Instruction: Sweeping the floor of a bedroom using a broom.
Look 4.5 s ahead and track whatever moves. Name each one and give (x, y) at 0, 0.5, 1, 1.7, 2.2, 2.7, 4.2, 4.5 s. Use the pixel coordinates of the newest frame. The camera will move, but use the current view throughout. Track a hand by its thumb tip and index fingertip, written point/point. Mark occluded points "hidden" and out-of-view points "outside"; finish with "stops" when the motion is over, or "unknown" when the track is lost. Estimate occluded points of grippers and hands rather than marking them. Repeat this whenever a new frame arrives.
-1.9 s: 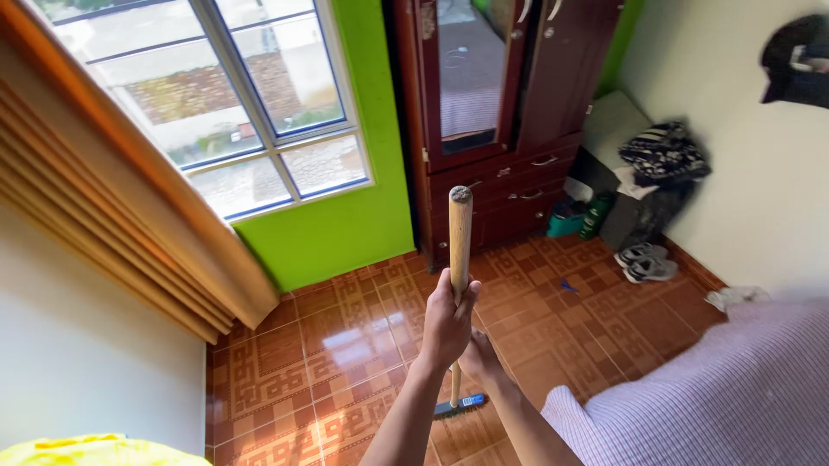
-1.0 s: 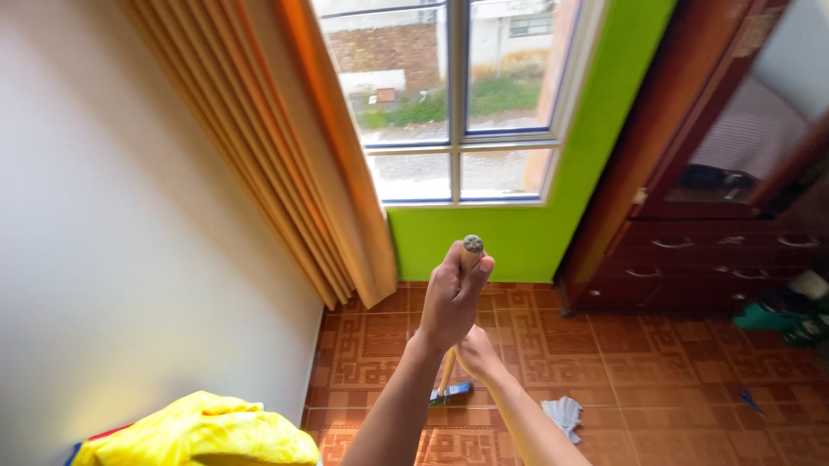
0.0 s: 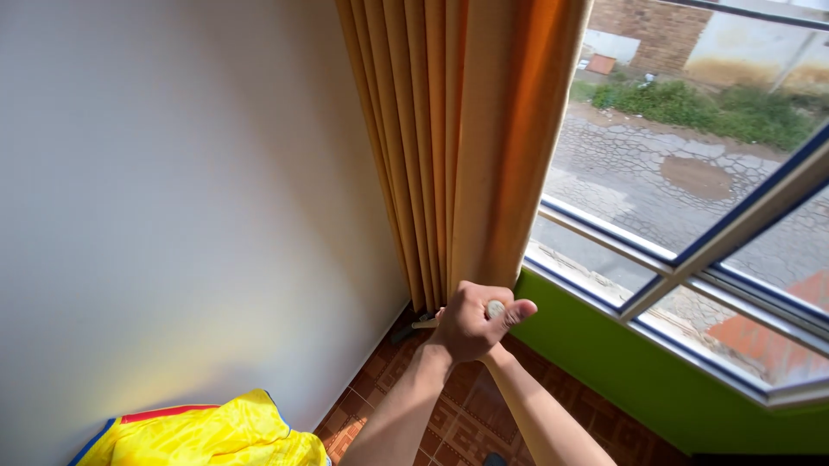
wooden-handled broom with blue head: (477, 315) (529, 286) (529, 299) (485, 304) (454, 323) (381, 436) outside outside
left hand: (525, 311)/(488, 330) (561, 275)/(550, 302) (565, 300)/(542, 314) (517, 305)/(495, 309) (468, 304)/(457, 339) (332, 421)/outside outside outside
right hand: (503, 299)/(470, 310) (479, 289)/(466, 286) (489, 302)/(480, 287) (463, 328)/(464, 323) (444, 330)/(449, 324) (385, 425)/(382, 418) outside outside

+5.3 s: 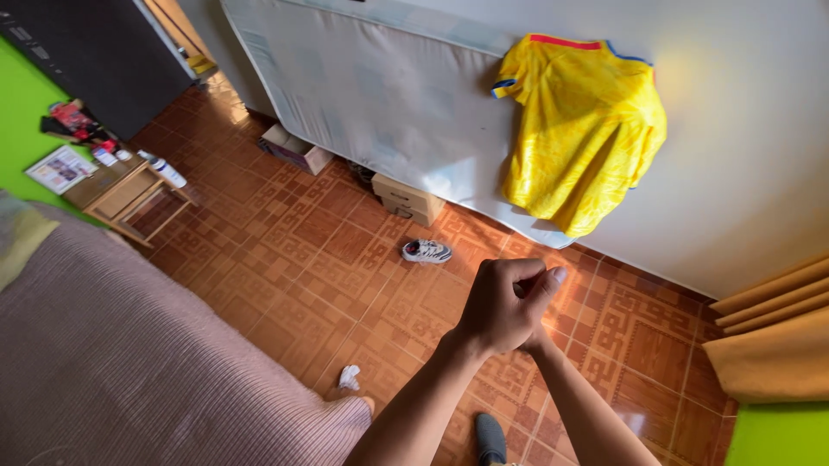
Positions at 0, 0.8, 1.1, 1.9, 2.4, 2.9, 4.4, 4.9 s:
wooden-handled broom with blue head: (521, 290) (419, 326) (387, 342) (337, 423) (257, 462) outside outside outside
left hand: (561, 271)/(532, 302) (455, 305)/(452, 339) (427, 305)/(418, 345) (341, 409)/(336, 454) outside outside outside unknown
right hand: (483, 319)/(488, 297) (484, 292)/(459, 327) (444, 296)/(430, 335) (379, 363)/(349, 421) (276, 449)/(268, 423) (304, 409)/(299, 431) outside outside

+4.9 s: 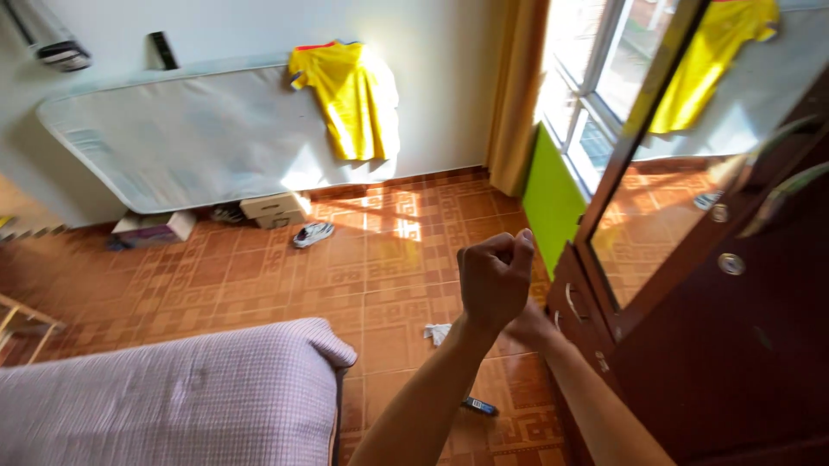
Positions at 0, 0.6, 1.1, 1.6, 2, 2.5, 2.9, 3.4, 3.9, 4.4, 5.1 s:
wooden-handled broom with blue head: (490, 337) (542, 333) (521, 325) (496, 310) (485, 272) (490, 199) (489, 174) (505, 163) (562, 275) (561, 241) (550, 212)
mirrored dark red wardrobe door: (674, 149) (747, 125) (657, 104) (588, 107) (566, 87) (570, 55) (595, 48) (573, 41) stops
left hand: (524, 229)/(514, 268) (588, 221)/(577, 255) (552, 212)/(545, 246) (510, 209)/(501, 241) (492, 184)/(482, 216) (518, 127)/(504, 158) (528, 115)/(507, 147) (562, 122)/(536, 144) (609, 176)/(573, 187) (602, 155)/(565, 165) (582, 100)/(549, 118)
right hand: (486, 313)/(486, 283) (693, 208)/(787, 191) (573, 227)/(618, 202) (523, 220)/(529, 188) (504, 206)/(499, 176) (515, 174)/(521, 145) (544, 181)/(563, 153) (554, 266)/(553, 256) (545, 322)/(546, 336) (550, 278)/(548, 286) (548, 264)/(549, 275)

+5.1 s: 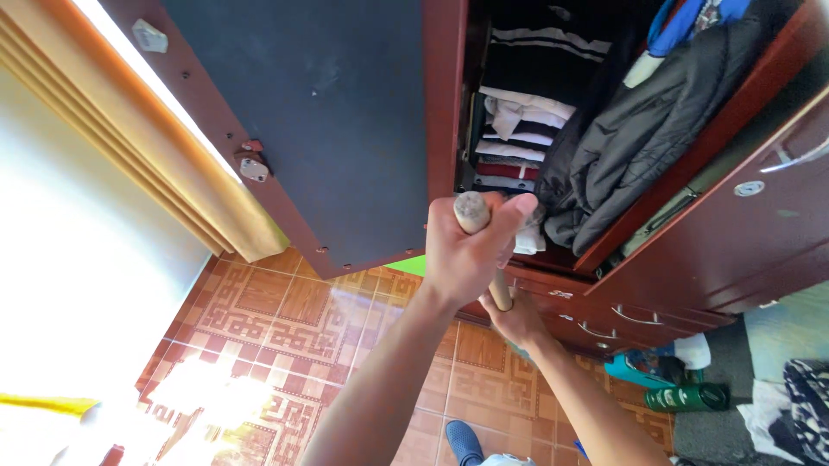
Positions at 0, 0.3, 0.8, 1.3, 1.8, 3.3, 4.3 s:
wooden-handled broom with blue head: (496, 282) (485, 289) (470, 285) (493, 304) (634, 333) (524, 377) outside
left hand: (526, 199)/(498, 247) (530, 194)/(501, 239) (497, 188)/(477, 236) (575, 215)/(537, 249) (751, 242)/(721, 285) (556, 373)/(520, 389) outside
right hand: (481, 295)/(485, 297) (461, 294)/(463, 292) (451, 292)/(455, 291) (460, 314)/(463, 317) (572, 348)/(587, 366) (568, 370)/(535, 390) outside

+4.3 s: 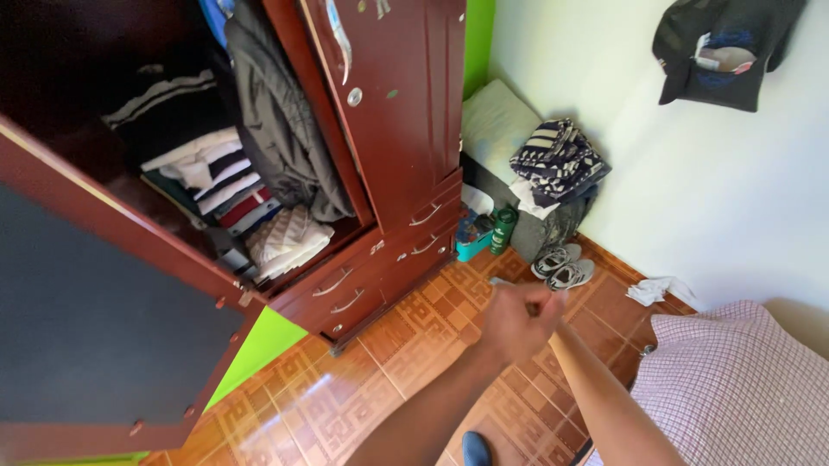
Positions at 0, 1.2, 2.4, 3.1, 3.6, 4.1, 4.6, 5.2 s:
wooden-handled broom with blue head: (528, 306) (539, 286) (527, 186) (542, 178) (524, 179) (521, 182) (516, 194) (487, 181)
left hand: (564, 296)/(544, 324) (571, 265)/(550, 290) (564, 118)/(533, 131) (584, 107)/(555, 122) (552, 101)/(537, 117) (555, 94)/(533, 116) (556, 100)/(540, 121) (513, 113)/(495, 134)
right hand: (572, 292)/(542, 320) (486, 303)/(481, 286) (510, 213)/(512, 215) (524, 201)/(525, 196) (507, 204)/(515, 206) (500, 211)/(505, 216) (495, 218)/(504, 211) (463, 208)/(464, 201)

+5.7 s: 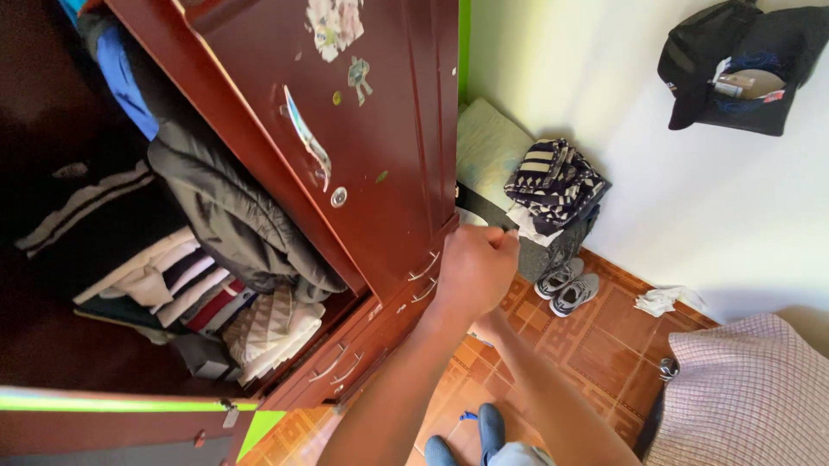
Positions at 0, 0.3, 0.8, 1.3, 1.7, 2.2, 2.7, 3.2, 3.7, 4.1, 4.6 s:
wooden-handled broom with blue head: (482, 291) (486, 296) (473, 349) (446, 383) outside outside outside outside outside outside (800, 388)
left hand: (514, 233)/(494, 259) (509, 254)/(488, 284) (483, 291)/(473, 333) (469, 399)/(461, 434) outside outside outside outside outside outside outside
right hand: (454, 290)/(454, 276) (448, 309)/(446, 297) (448, 334)/(445, 330) (423, 384)/(420, 378) outside (466, 443)/(465, 424) outside outside (467, 435)/(463, 414) (544, 413)/(542, 390) (700, 362)/(693, 339)

